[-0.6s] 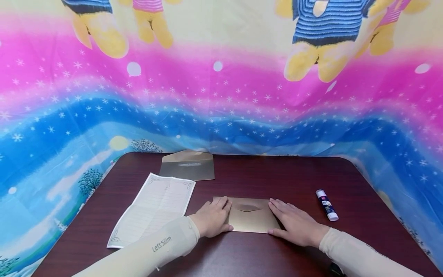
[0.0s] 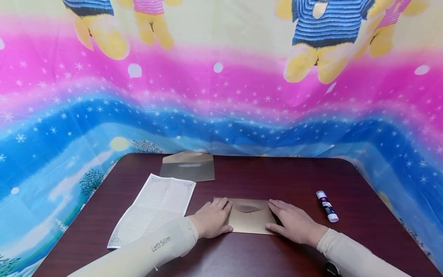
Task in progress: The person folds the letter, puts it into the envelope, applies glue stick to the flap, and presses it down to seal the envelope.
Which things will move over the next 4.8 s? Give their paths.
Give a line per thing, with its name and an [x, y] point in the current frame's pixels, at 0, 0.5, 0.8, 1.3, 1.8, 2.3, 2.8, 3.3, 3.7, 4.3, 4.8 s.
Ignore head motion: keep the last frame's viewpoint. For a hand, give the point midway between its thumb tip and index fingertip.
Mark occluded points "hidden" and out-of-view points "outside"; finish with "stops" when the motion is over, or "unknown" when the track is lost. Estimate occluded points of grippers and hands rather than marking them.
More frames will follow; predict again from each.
gold-brown paper envelope: [246, 216] [246, 215] [246, 214] [246, 206] [247, 190] [248, 181] [247, 173] stops
left hand: [235, 217] [235, 225] [238, 240] [239, 231] [241, 209] [243, 196] unknown
right hand: [270, 215] [267, 224] [263, 239] [259, 229] [258, 210] [257, 198] [255, 189] [255, 186] [255, 186] [254, 181] [251, 187]

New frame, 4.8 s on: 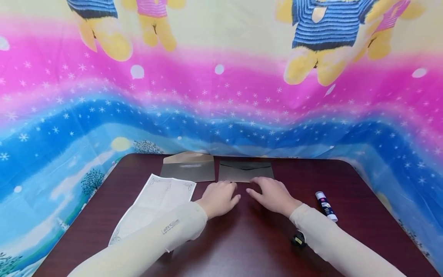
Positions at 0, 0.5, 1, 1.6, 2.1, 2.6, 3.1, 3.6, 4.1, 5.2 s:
white letter paper with decorative border: [156, 208] [156, 208] [156, 208] [156, 208] [156, 208] [154, 211] [156, 219] [163, 219] [188, 216] [224, 209]
left hand: [239, 194] [231, 197] [214, 196] [183, 196] [157, 195] [146, 200] [148, 200] [155, 199] [176, 200] [205, 195]
right hand: [251, 187] [247, 197] [235, 205] [222, 215] [220, 219] [217, 221] [215, 222] [226, 216] [237, 214] [250, 208]

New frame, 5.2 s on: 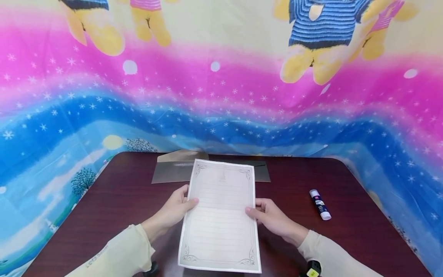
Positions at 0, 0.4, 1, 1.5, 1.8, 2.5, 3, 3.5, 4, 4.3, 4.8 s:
white letter paper with decorative border: [221, 210] [232, 206] [231, 203] [229, 201] [231, 201] [235, 227] [237, 235] [235, 242] [229, 237] [228, 221] [231, 206]
left hand: [201, 194] [210, 198] [208, 201] [206, 199] [207, 200] [203, 212] [210, 218] [231, 233] [223, 229] [220, 214] [222, 205]
right hand: [245, 207] [255, 205] [256, 201] [257, 200] [259, 201] [256, 202] [255, 204] [239, 205] [251, 190] [262, 189] [247, 203]

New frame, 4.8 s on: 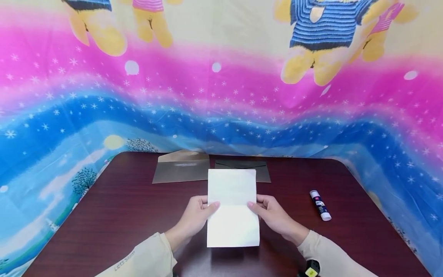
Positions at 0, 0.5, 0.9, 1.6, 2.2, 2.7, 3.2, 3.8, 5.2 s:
white letter paper with decorative border: [233, 206] [234, 208] [234, 206] [233, 205] [235, 221] [236, 226] [237, 230] [235, 241] [226, 204]
left hand: [223, 205] [222, 205] [220, 205] [217, 203] [218, 210] [221, 214] [223, 220] [231, 231] [216, 203]
right hand: [247, 203] [249, 206] [251, 206] [252, 204] [251, 203] [249, 210] [246, 207] [235, 213] [236, 210]

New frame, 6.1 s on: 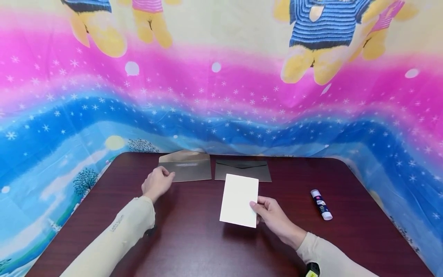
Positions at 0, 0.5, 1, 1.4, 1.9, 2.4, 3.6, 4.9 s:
gold-brown paper envelope: [183, 167] [183, 167] [184, 169] [181, 170] [183, 168] [191, 180] [209, 206] [208, 204]
white letter paper with decorative border: [239, 200] [239, 200] [238, 200] [241, 199] [241, 198] [240, 198] [233, 208] [236, 206]
left hand: [172, 175] [161, 176] [165, 179] [157, 173] [166, 165] [174, 173] [198, 186] [198, 188]

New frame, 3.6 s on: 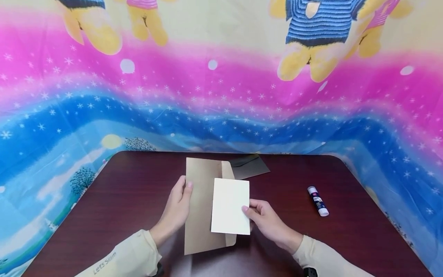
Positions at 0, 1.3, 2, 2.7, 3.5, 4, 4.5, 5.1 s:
gold-brown paper envelope: [206, 204] [205, 203] [206, 205] [212, 206] [220, 208] [224, 205] [212, 196] [206, 183]
white letter paper with decorative border: [230, 206] [234, 204] [234, 205] [234, 204] [231, 199] [234, 193] hidden hidden
left hand: [195, 185] [195, 186] [196, 186] [198, 189] [207, 190] [220, 198] [211, 199] [204, 189]
right hand: [242, 209] [244, 208] [240, 207] [236, 204] [226, 209] [229, 204] [236, 194] [241, 204]

